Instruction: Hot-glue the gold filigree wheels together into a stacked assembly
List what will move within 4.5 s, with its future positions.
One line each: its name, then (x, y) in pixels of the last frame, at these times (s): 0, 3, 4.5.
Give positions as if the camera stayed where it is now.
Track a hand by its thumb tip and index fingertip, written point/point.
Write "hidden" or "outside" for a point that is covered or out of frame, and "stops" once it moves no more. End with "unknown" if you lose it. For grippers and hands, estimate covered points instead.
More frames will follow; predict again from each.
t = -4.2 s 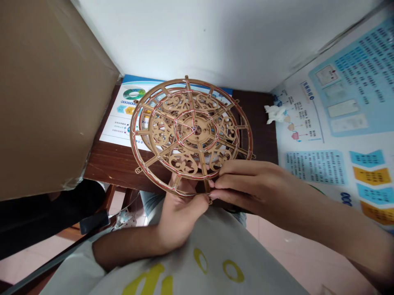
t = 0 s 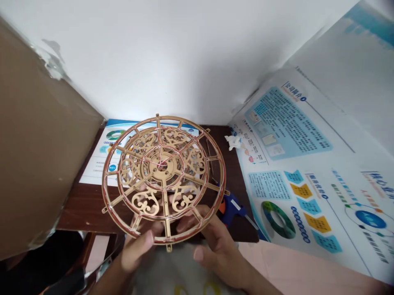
gold filigree wheel with red wiring: (163, 170) (171, 178) (142, 177)
blue hot glue gun: (233, 209) (233, 209) (221, 203)
left hand: (153, 230)/(170, 208) (134, 239)/(171, 196) (140, 209)/(139, 193)
right hand: (192, 256)/(181, 215) (233, 200)/(240, 211) (224, 202)/(209, 211)

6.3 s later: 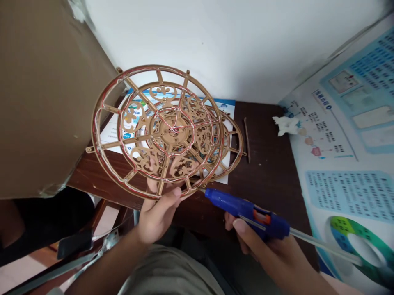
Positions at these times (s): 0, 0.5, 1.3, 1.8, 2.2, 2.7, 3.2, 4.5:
gold filigree wheel with red wiring: (165, 131) (163, 131) (153, 137) (178, 143) (187, 153) (195, 161) (204, 166) (203, 161)
blue hot glue gun: (249, 216) (245, 206) (274, 206) (309, 231) (332, 234) (333, 242) (349, 256) (308, 212)
left hand: (180, 186)/(155, 147) (179, 190)/(159, 152) (173, 185)/(146, 151) (170, 197)/(167, 186) (138, 171)/(163, 162) (126, 170)/(166, 167) (130, 171)/(170, 164) (152, 165)/(183, 155)
right hand: (230, 225)/(229, 217) (230, 212)/(224, 204) (257, 235)/(242, 203) (296, 231)/(265, 218) (327, 232)/(283, 217) (336, 249)/(284, 221) (356, 274)/(271, 230) (313, 209)/(273, 194)

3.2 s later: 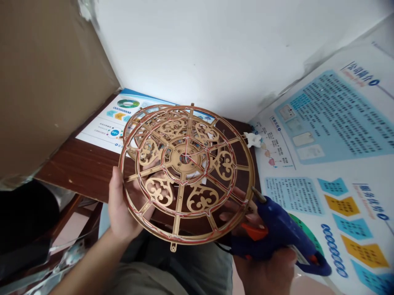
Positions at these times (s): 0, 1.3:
blue hot glue gun: (283, 234) (259, 203)
left hand: (119, 160)/(157, 159) (140, 159)/(169, 154)
right hand: (285, 245)/(235, 222) (262, 198)/(238, 190)

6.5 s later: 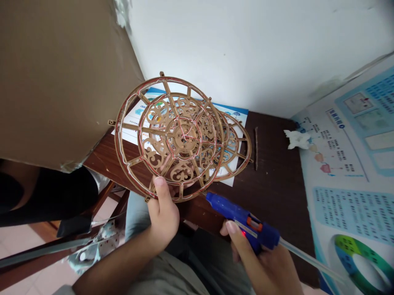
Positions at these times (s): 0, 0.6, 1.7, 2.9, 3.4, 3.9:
blue hot glue gun: (245, 223) (245, 228) (241, 222) (243, 220) (237, 228) (262, 231)
right hand: (226, 221)/(228, 238) (227, 226)/(227, 233) (225, 221)/(227, 241) (228, 217)/(229, 240) (220, 230)/(220, 242) (242, 225)/(236, 237)

